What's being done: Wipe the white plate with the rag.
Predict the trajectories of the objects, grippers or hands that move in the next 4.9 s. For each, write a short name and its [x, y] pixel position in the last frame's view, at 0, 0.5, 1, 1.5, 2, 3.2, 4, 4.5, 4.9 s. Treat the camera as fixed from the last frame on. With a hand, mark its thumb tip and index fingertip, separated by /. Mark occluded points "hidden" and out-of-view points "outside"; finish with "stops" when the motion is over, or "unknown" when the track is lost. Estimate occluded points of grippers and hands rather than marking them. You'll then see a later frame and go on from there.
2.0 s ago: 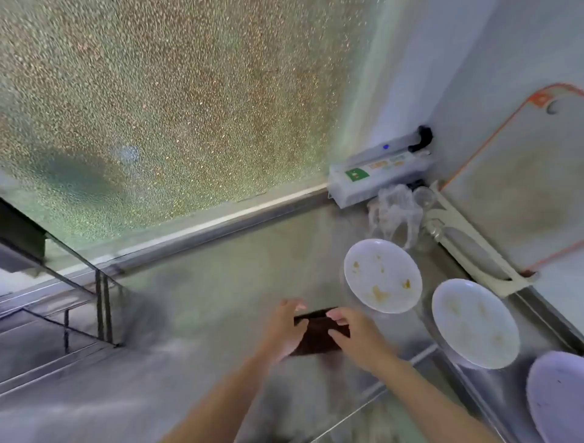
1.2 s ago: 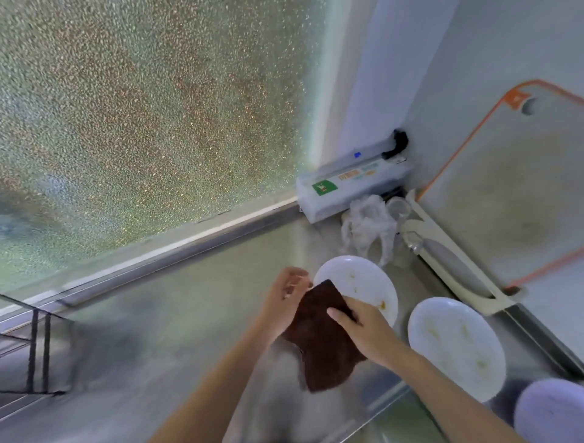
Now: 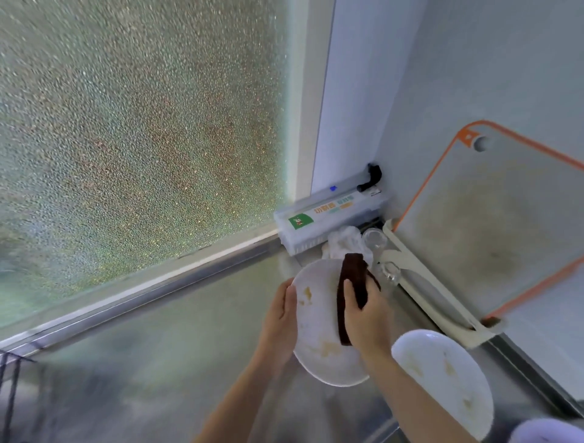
dark brown rag: [353, 297] [359, 286] [321, 333] [395, 306] [328, 402] [414, 288] [424, 345] [510, 433] [510, 436]
white plate: [334, 322] [334, 362] [353, 404] [374, 399] [370, 371] [384, 350] [325, 354] [325, 333] [331, 334]
left hand: [293, 284]/[310, 281] [273, 287]/[302, 283] [279, 297]/[318, 293] [309, 292]/[344, 292] [295, 275]/[328, 273] [332, 273]/[346, 264] [309, 329]/[300, 314] [312, 320]/[301, 313] [315, 323]/[304, 303]
right hand: [347, 281]/[350, 273] [359, 304]/[367, 267] [328, 303]/[344, 279] [387, 332]/[402, 298] [360, 425]/[317, 400] [443, 310]/[406, 278] [428, 335]/[422, 310] [511, 416]/[504, 392] [508, 417]/[503, 394]

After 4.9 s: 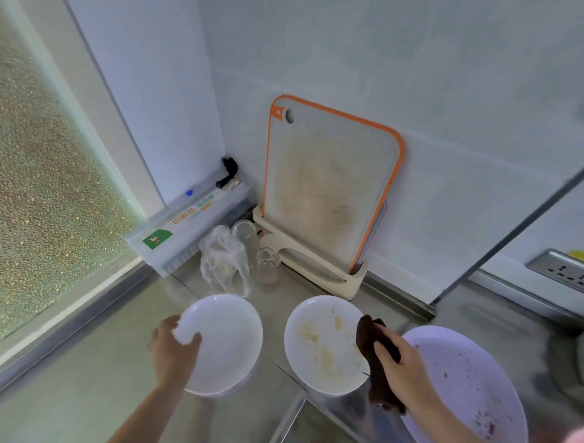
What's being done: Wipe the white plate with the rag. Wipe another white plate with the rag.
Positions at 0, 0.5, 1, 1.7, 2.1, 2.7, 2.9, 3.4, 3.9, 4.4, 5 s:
dark brown rag: [380, 362] [388, 359] [371, 313] [280, 221] [236, 195] [175, 79] [172, 121] [290, 213] [465, 108] [293, 381] outside
white plate: [328, 344] [330, 343] [337, 328] [336, 319] [360, 285] [338, 91] [349, 104] [314, 68] [296, 174] [303, 248] [349, 369]
left hand: [201, 340]/[185, 325] [308, 374]/[296, 366] [295, 360]/[300, 323] [238, 349]/[254, 275] [222, 314]/[242, 227] [160, 199]/[177, 45] [160, 212]/[189, 53] [189, 181]/[208, 63] [185, 230]/[196, 121] [253, 289]/[256, 236] [337, 379]/[333, 342]
right hand: [375, 346]/[369, 328] [384, 345]/[378, 325] [375, 314]/[365, 293] [300, 255]/[260, 204] [270, 241]/[192, 162] [242, 185]/[152, 55] [222, 217]/[130, 119] [298, 307]/[235, 220] [529, 153]/[420, 127] [318, 400]/[267, 379] outside

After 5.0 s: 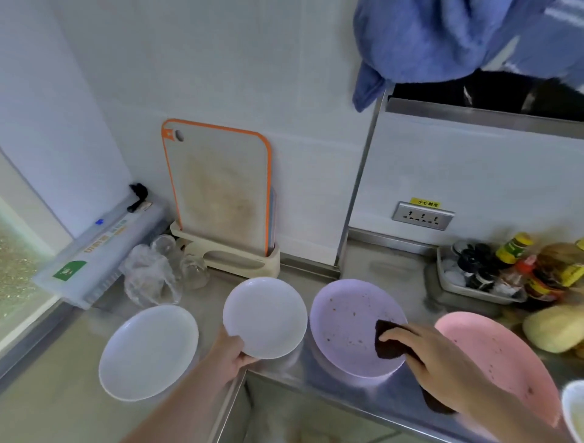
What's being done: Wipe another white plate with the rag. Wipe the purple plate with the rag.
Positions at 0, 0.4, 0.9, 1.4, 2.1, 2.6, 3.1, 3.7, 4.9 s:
dark brown rag: [401, 349] [426, 333] [423, 319] [443, 329] [349, 149] [340, 108] [448, 97] [353, 149] [422, 304]
purple plate: [359, 328] [359, 328] [359, 328] [365, 324] [428, 217] [438, 199] [416, 168] [440, 207] [405, 239]
left hand: [256, 329]/[253, 306] [246, 340]/[236, 329] [316, 325]/[304, 321] [338, 335]/[334, 325] [312, 220]/[334, 167] [294, 159]/[314, 109] [265, 113]/[278, 83] [298, 151]/[315, 123] [294, 189]/[305, 151]
right hand: [403, 355]/[379, 339] [437, 345]/[409, 324] [427, 327]/[408, 305] [449, 340]/[426, 314] [353, 181]/[339, 137] [341, 132]/[318, 95] [455, 141]/[452, 92] [367, 176]/[325, 151] [455, 319]/[429, 332]

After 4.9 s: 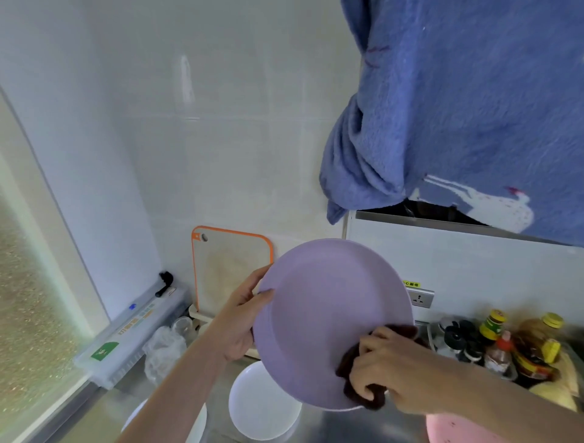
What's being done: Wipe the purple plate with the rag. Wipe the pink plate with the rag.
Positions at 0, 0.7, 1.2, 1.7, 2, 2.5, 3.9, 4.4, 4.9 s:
dark brown rag: [367, 370] [373, 353] [430, 346] [470, 405] [487, 416] outside [478, 277] [505, 259] [466, 288]
purple plate: [333, 324] [341, 304] [379, 351] [381, 398] [371, 401] [381, 410] stops
pink plate: [462, 430] [462, 430] [462, 430] [462, 430] [462, 430] [509, 440] outside outside outside
left hand: [278, 289]/[284, 265] [287, 280]/[290, 259] [328, 326]/[331, 310] [344, 382]/[336, 371] [339, 398]/[330, 384] outside [442, 283]/[461, 270] [429, 266]/[446, 258] [446, 269]/[455, 267]
right hand: [390, 382]/[371, 392] [391, 364]/[375, 370] [460, 372]/[421, 343] [485, 433]/[457, 396] [500, 435]/[475, 407] [558, 437]/[545, 413] [469, 291]/[467, 266] [505, 261]/[496, 242] [471, 292]/[456, 272]

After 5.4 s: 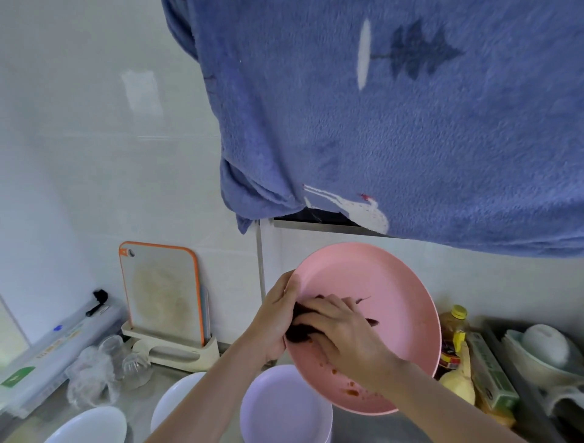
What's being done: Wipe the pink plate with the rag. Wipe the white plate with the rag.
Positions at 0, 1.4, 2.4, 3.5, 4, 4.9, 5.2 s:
dark brown rag: [307, 322] [328, 369] [342, 349] [387, 384] outside outside outside
pink plate: [362, 328] [343, 307] [336, 321] [367, 343] outside [396, 429] [396, 429]
left hand: [297, 271]/[313, 274] [291, 282]/[294, 261] [290, 287]/[297, 269] [320, 318]/[327, 300] [367, 409]/[362, 402] [414, 442]/[407, 423] outside
right hand: [314, 332]/[292, 322] [335, 374]/[320, 381] [335, 369]/[319, 339] [401, 404]/[369, 387] outside/[457, 442] outside outside

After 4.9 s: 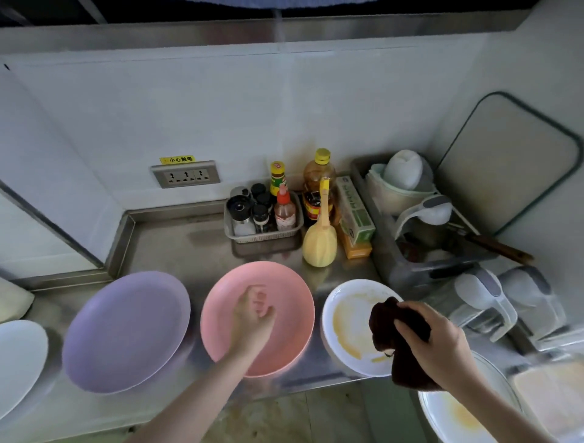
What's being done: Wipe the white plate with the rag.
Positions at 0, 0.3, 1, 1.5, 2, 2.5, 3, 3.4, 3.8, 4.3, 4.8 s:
dark brown rag: [401, 338] [430, 348] [423, 351] [172, 326] outside outside outside outside outside outside outside
white plate: [365, 327] [383, 329] [377, 313] hidden hidden hidden hidden hidden hidden hidden hidden
left hand: [272, 309]/[266, 293] [347, 353]/[336, 358] [302, 294]/[305, 284] [140, 213]/[167, 204] unknown
right hand: [398, 327]/[394, 308] [426, 331]/[426, 311] [416, 343]/[416, 315] [159, 329]/[150, 281] unknown

